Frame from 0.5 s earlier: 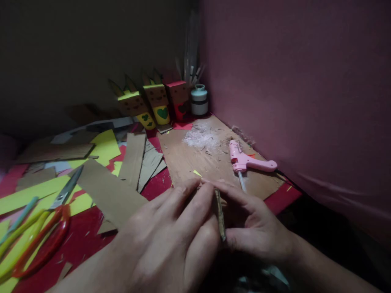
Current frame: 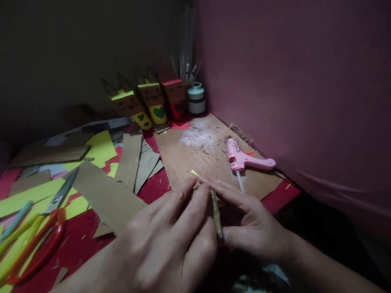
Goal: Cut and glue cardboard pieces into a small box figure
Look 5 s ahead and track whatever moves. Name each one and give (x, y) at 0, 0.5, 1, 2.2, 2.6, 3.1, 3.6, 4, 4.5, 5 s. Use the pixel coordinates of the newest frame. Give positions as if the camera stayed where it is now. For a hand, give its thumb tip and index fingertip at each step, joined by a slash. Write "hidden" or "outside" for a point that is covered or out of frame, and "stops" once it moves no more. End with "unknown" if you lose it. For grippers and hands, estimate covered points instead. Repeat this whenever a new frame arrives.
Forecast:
small brown cardboard box: (215, 213) (213, 210) (208, 208) (210, 204) (206, 198) (208, 201) (208, 202) (206, 203) (198, 179) (180, 172)
left hand: (197, 243)/(216, 216) (199, 236)/(214, 215) (202, 248)/(206, 236) (197, 225)/(216, 202) (188, 205)/(196, 165) (195, 218)/(199, 173) (195, 216)/(193, 167) (195, 211)/(200, 165) (186, 205)/(181, 146) (175, 186)/(167, 150)
right hand: (211, 242)/(203, 181) (210, 247)/(201, 177) (207, 240)/(198, 178) (206, 240)/(199, 180) (217, 215)/(211, 164) (220, 226)/(212, 170) (211, 234)/(206, 176) (213, 223)/(200, 181) (206, 195)/(204, 156) (188, 191)/(180, 151)

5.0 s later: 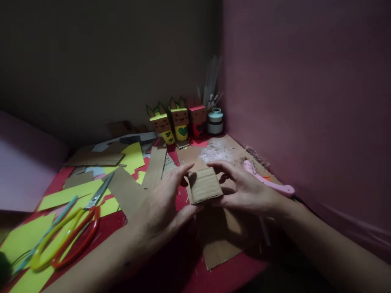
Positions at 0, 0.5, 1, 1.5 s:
small brown cardboard box: (204, 186) (202, 192) (205, 194) (206, 191)
left hand: (198, 199)/(195, 166) (188, 204)/(192, 177) (189, 205)/(203, 188) (192, 200)/(204, 181)
right hand: (210, 205)/(204, 167) (208, 213)/(202, 168) (211, 193)/(204, 169) (206, 174)/(202, 170)

